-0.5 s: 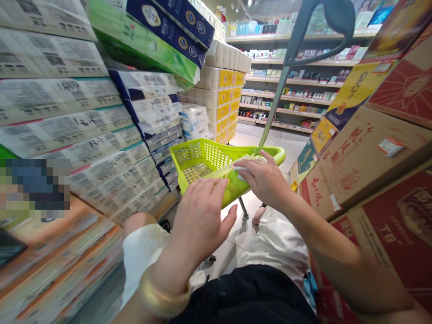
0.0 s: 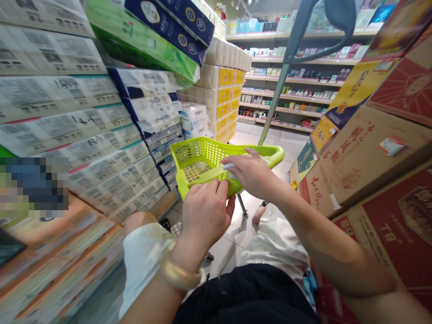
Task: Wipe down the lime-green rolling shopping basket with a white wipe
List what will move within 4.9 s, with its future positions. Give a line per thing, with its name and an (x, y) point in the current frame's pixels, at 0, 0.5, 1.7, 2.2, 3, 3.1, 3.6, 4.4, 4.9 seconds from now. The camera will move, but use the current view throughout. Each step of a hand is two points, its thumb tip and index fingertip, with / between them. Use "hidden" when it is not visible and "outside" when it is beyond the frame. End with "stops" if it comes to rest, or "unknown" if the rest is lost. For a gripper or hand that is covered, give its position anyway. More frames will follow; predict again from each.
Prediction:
white wipe: (229, 168) (220, 167) (240, 160) (243, 170) (236, 174) (227, 179) (240, 172) (228, 174) (219, 172)
left hand: (230, 196)/(225, 191) (227, 196)/(222, 189) (224, 196)/(220, 187) (221, 196)/(218, 186) (219, 196)/(215, 185) (218, 197)/(215, 186) (217, 197)/(213, 186) (215, 197)/(210, 187) (214, 197)/(210, 186)
right hand: (232, 165)/(224, 164) (220, 164)/(217, 168) (237, 158)/(232, 160) (243, 169)/(236, 167) (238, 173)/(230, 170) (231, 178)/(221, 175) (240, 171)/(233, 169) (232, 171)/(223, 170) (222, 167)/(215, 169)

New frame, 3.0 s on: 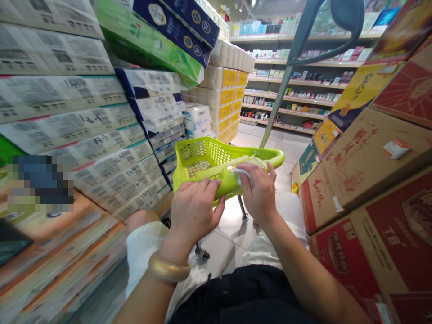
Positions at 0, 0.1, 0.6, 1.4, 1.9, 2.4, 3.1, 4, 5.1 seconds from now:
white wipe: (240, 174) (231, 179) (243, 172) (231, 174) (223, 171) (218, 167) (232, 163) (235, 165) (241, 170)
right hand: (242, 173)/(233, 170) (235, 178)/(225, 175) (244, 171)/(236, 169) (236, 171)/(227, 170) (226, 167)/(218, 168) (221, 162)/(216, 167) (231, 159)/(225, 163) (235, 163)/(228, 164) (241, 171)/(233, 167)

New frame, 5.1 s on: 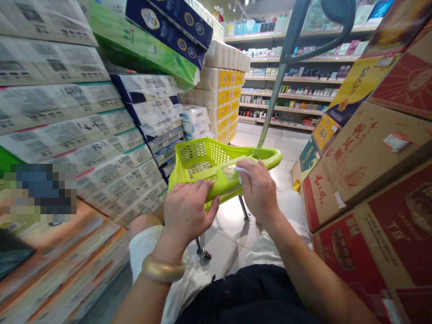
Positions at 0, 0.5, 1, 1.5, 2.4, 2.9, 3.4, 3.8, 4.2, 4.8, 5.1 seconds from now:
white wipe: (240, 171) (245, 170) (253, 166) (253, 162) (216, 167) (230, 165) (242, 161) (245, 172) (245, 171) (258, 166) (236, 171)
left hand: (218, 197)/(213, 187) (219, 197)/(214, 186) (218, 197)/(213, 187) (212, 200)/(208, 188) (207, 199)/(204, 189) (197, 198)/(197, 187) (216, 196)/(214, 169) (228, 191)/(227, 169) (225, 190)/(224, 169) stops
right hand: (241, 172)/(233, 168) (244, 171)/(238, 167) (251, 166)/(244, 163) (250, 162)/(243, 159) (216, 164)/(213, 168) (232, 161)/(227, 163) (242, 159)/(239, 162) (245, 169)/(238, 170) (248, 168)/(241, 166) (257, 163)/(250, 162) (239, 169)/(232, 168)

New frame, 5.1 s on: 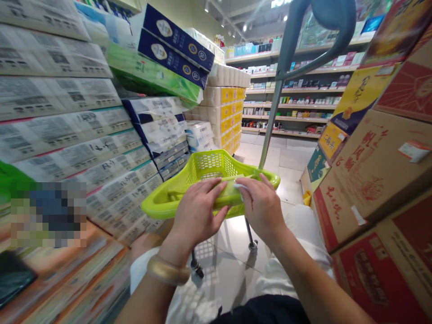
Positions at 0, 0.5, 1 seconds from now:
white wipe: (240, 187) (236, 190) (250, 185)

